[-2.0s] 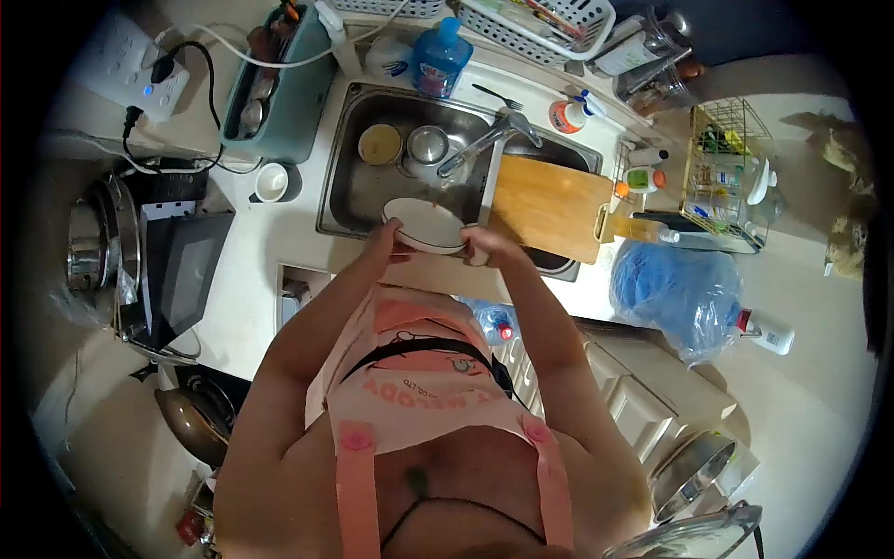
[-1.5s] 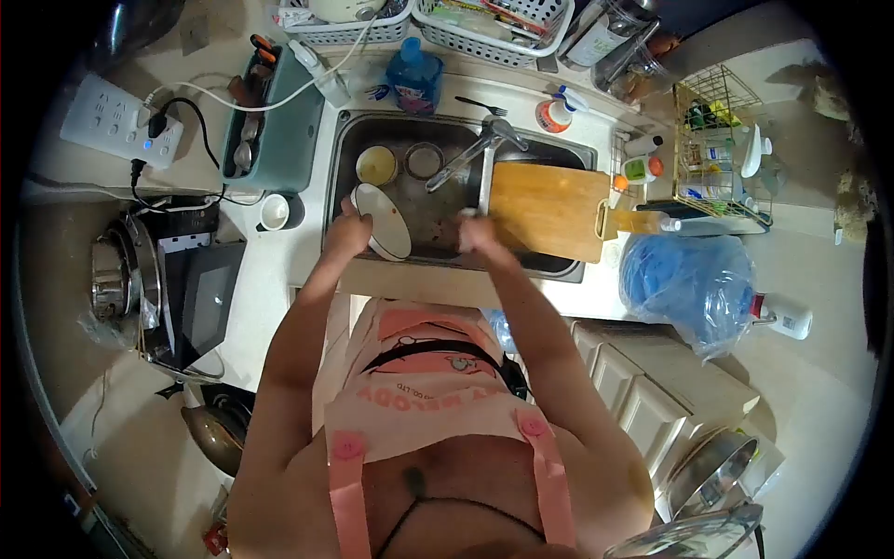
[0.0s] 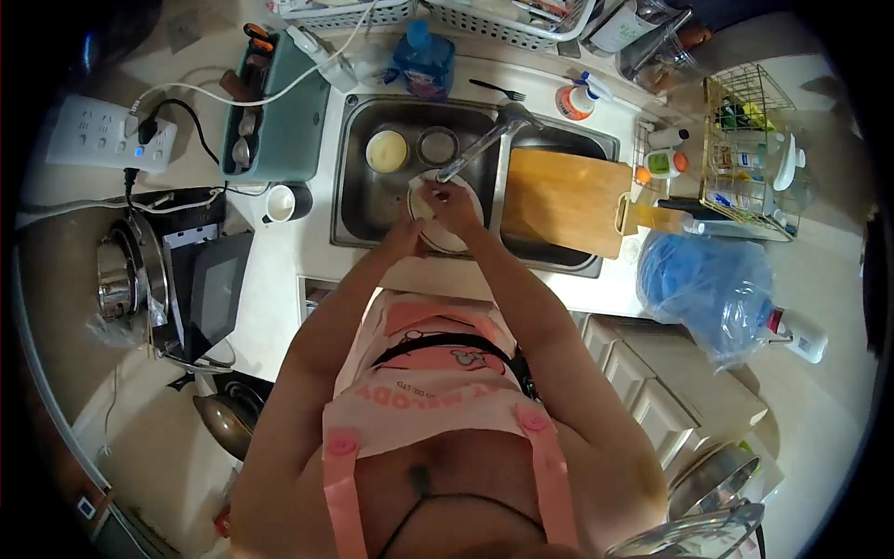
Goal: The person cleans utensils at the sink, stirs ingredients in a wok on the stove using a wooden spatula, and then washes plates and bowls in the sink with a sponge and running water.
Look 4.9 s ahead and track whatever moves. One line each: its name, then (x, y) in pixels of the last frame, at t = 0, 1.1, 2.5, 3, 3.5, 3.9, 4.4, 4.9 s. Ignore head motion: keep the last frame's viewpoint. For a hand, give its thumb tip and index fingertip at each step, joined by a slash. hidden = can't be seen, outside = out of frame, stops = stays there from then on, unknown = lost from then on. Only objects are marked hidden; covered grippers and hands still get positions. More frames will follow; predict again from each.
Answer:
white plate with dark rim: (444, 212) (442, 207) (444, 212) (452, 217) (434, 207) (438, 212) (432, 199) (433, 207)
pale dish sponge: (432, 191) (436, 189) (442, 190) (439, 196) (457, 213) (428, 195) (416, 221) (460, 200)
left hand: (420, 221)/(413, 189) (428, 228)/(420, 204) (424, 227)/(419, 209) (432, 239)/(427, 213) (415, 228)/(410, 209) (410, 220)/(410, 208) (407, 211)/(407, 199) (410, 220)/(408, 202)
right hand: (423, 194)/(427, 189) (431, 186)/(436, 186) (435, 185)/(439, 182) (435, 201)/(436, 187) (453, 224)/(455, 212) (428, 202)/(425, 186) (415, 225)/(412, 212) (459, 207)/(454, 195)

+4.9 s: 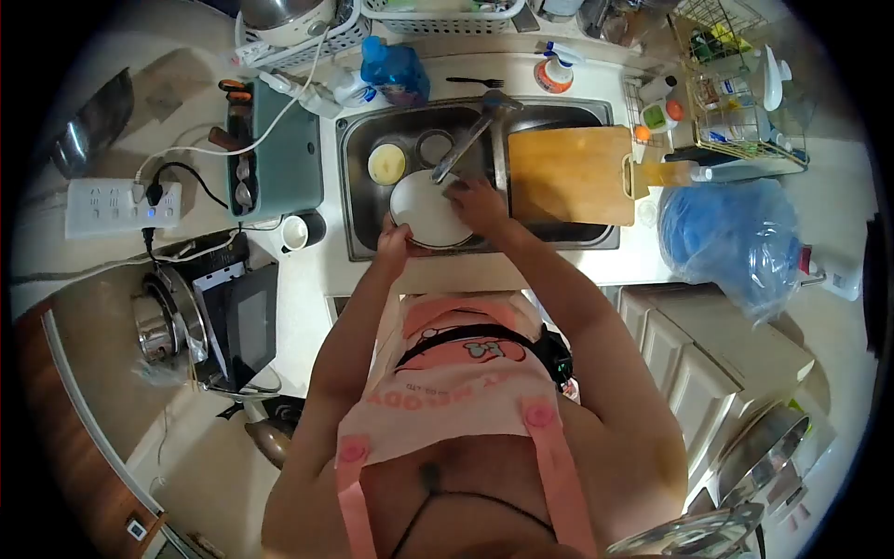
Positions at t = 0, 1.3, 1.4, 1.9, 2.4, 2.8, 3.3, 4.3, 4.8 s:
white plate with dark rim: (432, 208) (433, 197) (429, 195) (414, 184) (416, 186) (397, 178) (435, 198) (445, 206) (419, 178)
pale dish sponge: (457, 196) (478, 208) (473, 204) (461, 182) (463, 175) (445, 191) (434, 194) (462, 177) (425, 239)
left hand: (411, 225)/(408, 208) (405, 191)/(417, 186) (404, 192)/(410, 186) (393, 187)/(393, 185) (397, 193)/(398, 191) (383, 186)/(386, 188) (427, 199)/(423, 197) (442, 216)/(433, 208) (423, 198)/(412, 200)
right hand: (456, 203)/(450, 192) (469, 190)/(462, 188) (466, 185)/(460, 186) (458, 188)/(465, 181) (460, 179)/(468, 172) (449, 202)/(458, 186) (440, 213)/(437, 190) (468, 182)/(468, 170) (429, 226)/(421, 224)

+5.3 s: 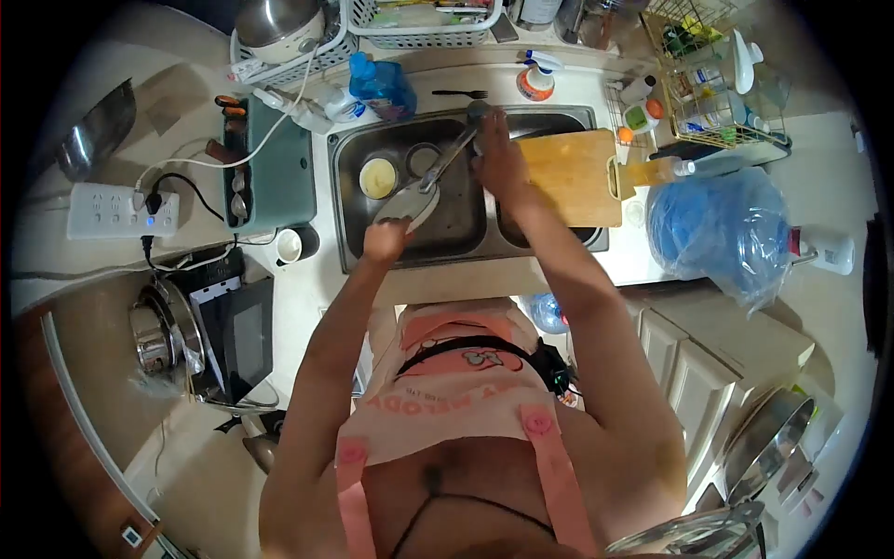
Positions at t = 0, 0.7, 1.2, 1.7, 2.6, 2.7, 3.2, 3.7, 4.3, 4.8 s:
white plate with dark rim: (408, 207) (409, 233) (398, 245) (339, 300) (289, 345) stops
pale dish sponge: (479, 144) (471, 197) (470, 215) hidden hidden hidden hidden (426, 259) (502, 177) (465, 178)
small cream bowl: (377, 177) (377, 177) (377, 177) (377, 177) (377, 177) (378, 179) (375, 188) (385, 219) (407, 207) (420, 195)
left hand: (410, 234)/(405, 225) (396, 259)/(388, 247) (391, 277)/(388, 262) (351, 329)/(351, 329) (309, 364)/(305, 359) (311, 368)/(307, 362) (314, 331)/(302, 330) (401, 235)/(368, 215) (398, 223)/(404, 222) (414, 209)/(406, 198)
right hand: (480, 154)/(492, 117) (479, 185)/(468, 187) (474, 200)/(460, 201) (473, 176)/(477, 183) (398, 191)/(410, 187) (398, 186)/(408, 186) (395, 197)/(399, 200) (407, 236)/(403, 252) (501, 146)/(505, 152) (471, 157)/(479, 167)

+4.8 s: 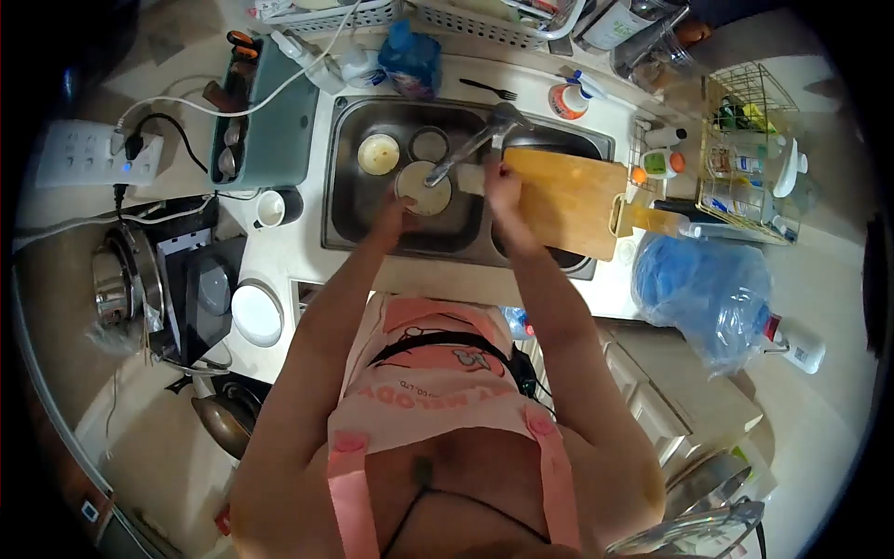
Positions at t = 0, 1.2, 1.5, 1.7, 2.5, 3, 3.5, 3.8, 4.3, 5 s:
pale dish sponge: (472, 179) (434, 198) (414, 205) (418, 198) hidden hidden hidden (413, 215) (428, 195) (425, 200)
small cream bowl: (423, 187) (419, 196) (420, 189) (423, 190) (435, 197) (420, 212) (412, 203) (419, 206) (432, 205) (423, 220)
left hand: (413, 199)/(406, 184) (404, 180)/(408, 192) (405, 179)/(398, 179) (408, 177)/(399, 174) (424, 212)/(421, 182) (401, 206)/(413, 203) (397, 188)/(404, 186) (402, 199)/(403, 187) (411, 195)/(418, 177) (406, 199)/(416, 208)
right hand: (486, 159)/(489, 171) (445, 206)/(434, 194) (411, 216)/(416, 205) (410, 199)/(409, 202) (417, 205)/(431, 195) (443, 230)/(428, 225) (435, 224)/(421, 208) (419, 200)/(412, 202) (422, 210)/(423, 202) (447, 222)/(436, 217)

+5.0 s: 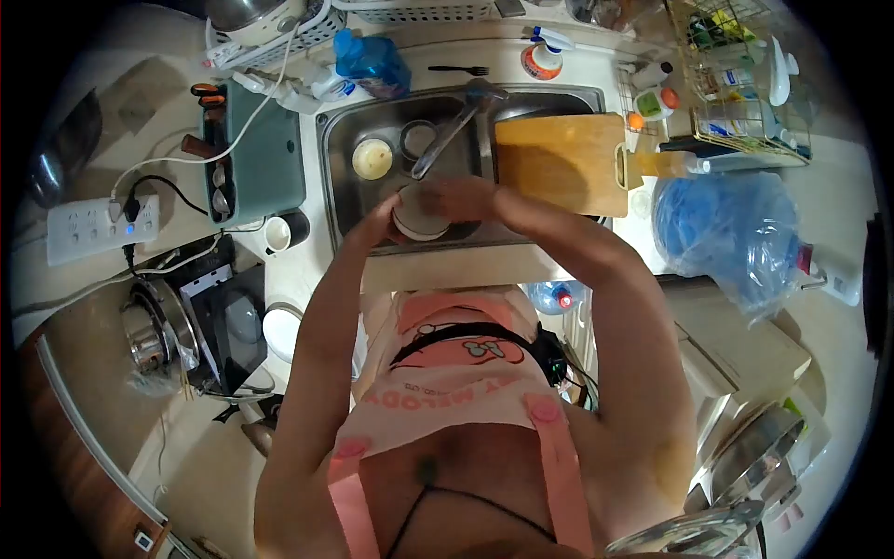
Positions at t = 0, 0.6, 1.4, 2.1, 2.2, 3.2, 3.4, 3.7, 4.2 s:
pale dish sponge: (418, 193) (418, 198) (432, 203) hidden hidden (452, 184) (449, 182) (439, 195) (442, 194)
left hand: (399, 196)/(413, 202) (399, 184)/(410, 203) (422, 207)/(411, 190) (410, 207)/(404, 187) (406, 208)/(402, 188) stops
right hand: (444, 210)/(432, 207) (420, 218)/(434, 200) (436, 177)/(429, 183) (421, 211)/(418, 189) (434, 207)/(433, 185) (451, 174)/(458, 172) (435, 190)/(452, 175) (433, 193)/(438, 188) (437, 194)/(440, 191)

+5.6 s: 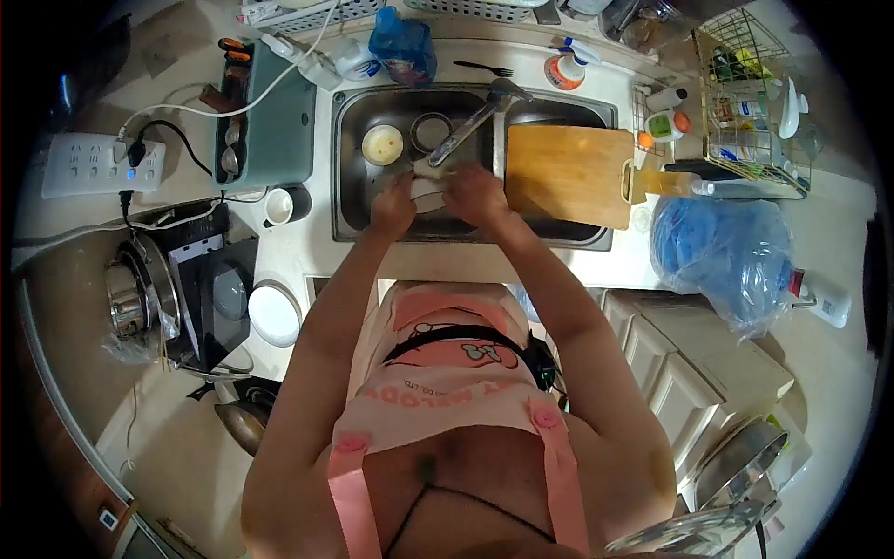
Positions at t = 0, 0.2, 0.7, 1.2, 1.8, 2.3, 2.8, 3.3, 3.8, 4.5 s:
pale dish sponge: (430, 169) (444, 163) (469, 152) (461, 164) (449, 184) (439, 179) (460, 172) (450, 190) (466, 176) (476, 172)
small cream bowl: (427, 194) (432, 196) (410, 205) (400, 204) (424, 207) (426, 196) (434, 189) (425, 170) (432, 178) (429, 193)
left hand: (408, 196)/(414, 175) (410, 195)/(419, 175) (394, 206)/(389, 193) (390, 213)/(396, 209) (411, 194)/(412, 184) (412, 185)/(413, 172) (416, 173)/(415, 156) (417, 182)/(407, 170) (417, 176)/(415, 173) (436, 193)/(425, 186)
right hand: (446, 193)/(452, 181) (447, 194)/(448, 185) (443, 191)/(440, 177) (454, 178)/(457, 152) (433, 200)/(445, 173) (439, 188)/(443, 176) (452, 176)/(456, 165) (432, 188)/(431, 186) (449, 179)/(453, 175) (457, 175)/(457, 182)

